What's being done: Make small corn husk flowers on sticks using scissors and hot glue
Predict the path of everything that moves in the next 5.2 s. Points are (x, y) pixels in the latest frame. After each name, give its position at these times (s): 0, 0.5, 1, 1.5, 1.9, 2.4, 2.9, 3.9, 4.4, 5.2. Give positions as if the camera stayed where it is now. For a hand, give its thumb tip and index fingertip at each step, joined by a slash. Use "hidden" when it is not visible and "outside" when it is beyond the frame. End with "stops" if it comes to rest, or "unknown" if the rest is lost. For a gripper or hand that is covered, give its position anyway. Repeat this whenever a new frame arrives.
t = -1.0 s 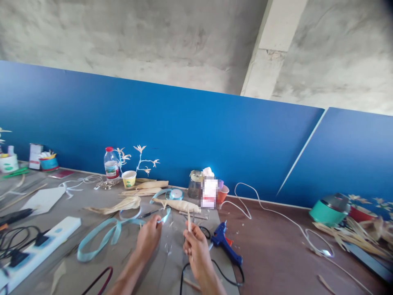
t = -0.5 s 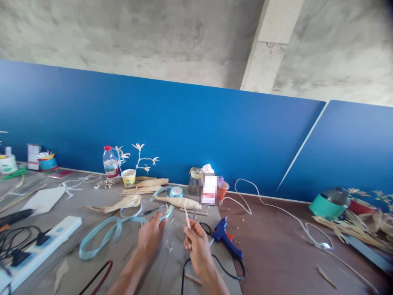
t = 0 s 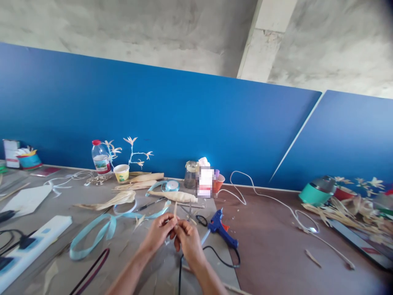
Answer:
black-handled scissors: (196, 217) (196, 217) (196, 217) (196, 217) (186, 222) (193, 217) (190, 216) (183, 222) (193, 215) (194, 215)
narrow corn husk strip: (175, 212) (143, 203) (155, 208) (164, 215) (166, 214) (161, 211) (159, 210) (169, 210) (184, 225) (186, 214)
left hand: (177, 218)/(179, 224) (149, 202)/(147, 204) (158, 205)/(160, 208) (167, 211)/(166, 214) (167, 211)/(167, 214) (167, 210)/(167, 212) (164, 210)/(162, 209) (174, 217)/(172, 217) (183, 224)/(182, 236) (184, 224)/(185, 225)
right hand: (174, 222)/(173, 232) (175, 225)/(172, 229) (189, 222)/(185, 221) (190, 226)/(194, 216) (188, 228)/(194, 216) (197, 222)/(196, 214) (190, 216)/(186, 212) (175, 229)/(180, 219) (185, 216)/(191, 210) (187, 214)/(193, 210)

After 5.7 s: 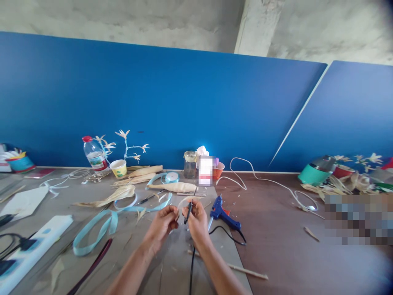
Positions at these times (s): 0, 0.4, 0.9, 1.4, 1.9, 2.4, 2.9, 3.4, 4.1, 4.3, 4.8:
black-handled scissors: (190, 207) (183, 213) (175, 221) (174, 220) (177, 217) (178, 215) (178, 214) (177, 216) (173, 219) stops
narrow corn husk strip: (182, 204) (167, 199) (164, 197) (169, 199) (171, 199) (170, 199) (168, 199) (165, 200) (161, 198) (161, 199) (156, 199)
left hand: (180, 211)/(176, 215) (168, 204)/(165, 209) (163, 202)/(162, 206) (168, 205)/(166, 207) (171, 206)/(168, 209) (167, 204)/(166, 208) (165, 202)/(164, 204) (157, 198)/(162, 201) (157, 197)/(163, 203) (160, 198)/(162, 205) (159, 199)/(157, 203)
right hand: (184, 208)/(188, 201) (178, 215)/(180, 210) (172, 228)/(172, 222) (174, 226)/(172, 219) (178, 223)/(175, 215) (178, 221)/(175, 214) (175, 221)/(175, 216) (174, 222)/(173, 217) (172, 226)/(170, 217) stops

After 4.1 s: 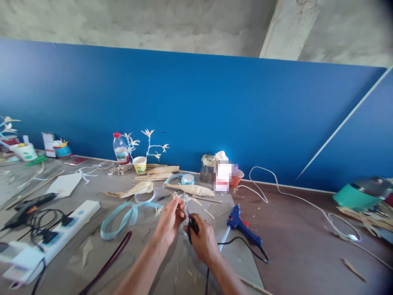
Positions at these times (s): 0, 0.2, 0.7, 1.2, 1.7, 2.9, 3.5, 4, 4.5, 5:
narrow corn husk strip: (181, 197) (181, 199) (176, 197) (172, 195) (175, 196) stops
left hand: (178, 196)/(182, 203) (180, 198)/(180, 204) (180, 199)/(177, 202) (175, 195)/(175, 201) (177, 199)/(177, 203) (177, 196)/(178, 204) (174, 195)/(174, 207) (177, 197)/(177, 204) stops
right hand: (189, 226)/(187, 218) (190, 228)/(187, 218) (190, 228)/(188, 219) (190, 229)/(187, 221) (187, 232)/(186, 224) stops

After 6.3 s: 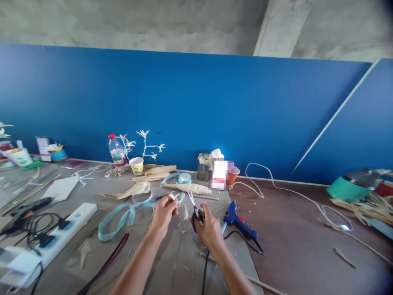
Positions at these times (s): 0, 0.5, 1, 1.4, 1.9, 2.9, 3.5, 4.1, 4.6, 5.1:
black-handled scissors: (196, 211) (194, 212) (193, 213) (202, 212) (210, 204) stops
narrow corn husk strip: (173, 197) (172, 198) (172, 197) (176, 199) (190, 209) (193, 207) (202, 206) (201, 207) (201, 202) (197, 207)
left hand: (179, 200)/(177, 203) (179, 199)/(177, 203) (178, 198)/(176, 203) (181, 200)/(179, 206) (191, 207)/(190, 212) (191, 207)/(191, 211) (177, 205)/(175, 208) (184, 200)/(183, 205) (201, 218)/(200, 220) (195, 215)/(196, 217)
right hand: (196, 219)/(199, 206) (191, 219)/(192, 208) (192, 222)/(193, 209) (203, 217)/(209, 201) (193, 213)/(190, 216) (194, 212)/(194, 205) (205, 205)/(203, 209) (205, 206)/(204, 211) (206, 206)/(205, 211) (203, 214)/(200, 218)

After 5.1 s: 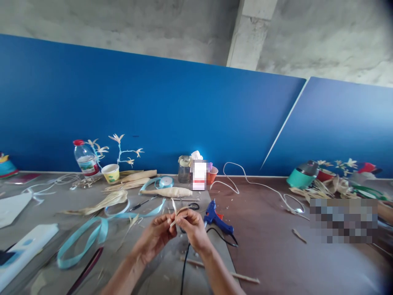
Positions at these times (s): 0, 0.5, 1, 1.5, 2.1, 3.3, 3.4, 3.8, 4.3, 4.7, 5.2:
blue hot glue gun: (212, 215) (212, 215) (212, 215) (212, 215) (212, 215) (212, 215) (212, 215) (212, 215) (212, 215) (211, 215) (219, 210)
narrow corn husk strip: (175, 211) (171, 208) (174, 209) (175, 212) (174, 211) (159, 202) (158, 202) (160, 201) (159, 203) stops
left hand: (172, 220)/(174, 222) (172, 217)/(171, 219) (173, 217)/(171, 217) (176, 219)/(176, 219) (174, 218)/(178, 216) (161, 208)/(162, 207) stops
right hand: (179, 219)/(178, 223) (178, 218)/(177, 221) (180, 216)/(176, 219) (180, 216)/(177, 220) (181, 216)/(178, 220) (182, 216)/(176, 219) (181, 218)/(175, 221) (179, 221)/(171, 217) (217, 206)/(216, 205) (216, 225)/(215, 217) (222, 219)/(221, 209)

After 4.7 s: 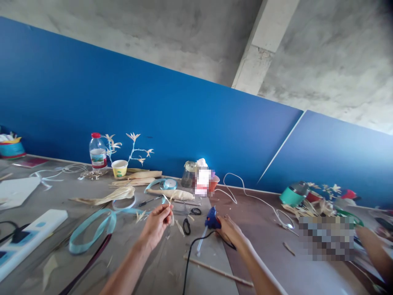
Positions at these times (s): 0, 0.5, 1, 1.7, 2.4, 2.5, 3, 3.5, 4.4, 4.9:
blue hot glue gun: (212, 220) (221, 215) (246, 211) (219, 215) (217, 216) (217, 216) (211, 218) (211, 221) (208, 221) (197, 232)
narrow corn husk strip: (168, 201) (167, 200) (160, 207) hidden hidden hidden hidden hidden hidden hidden
small corn husk petal: (173, 220) (173, 220) (173, 220) (173, 220) (177, 216) (177, 215) (182, 207) (191, 217) (190, 219) (177, 208)
left hand: (172, 208)/(172, 208) (170, 207)/(170, 207) (159, 214)/(161, 217) (172, 219)/(173, 221) (177, 222)/(181, 222) (177, 221)/(180, 224) (183, 212)/(179, 217) (193, 220)/(189, 225) (193, 222)/(189, 229) (182, 214)/(178, 219)
right hand: (216, 230)/(216, 222) (224, 224)/(222, 215) (245, 218)/(234, 209) (215, 216)/(209, 217) (211, 224)/(207, 215) (211, 224)/(207, 214) (205, 225)/(202, 219) (205, 231)/(202, 235) (205, 230)/(196, 222) (192, 241)/(192, 238)

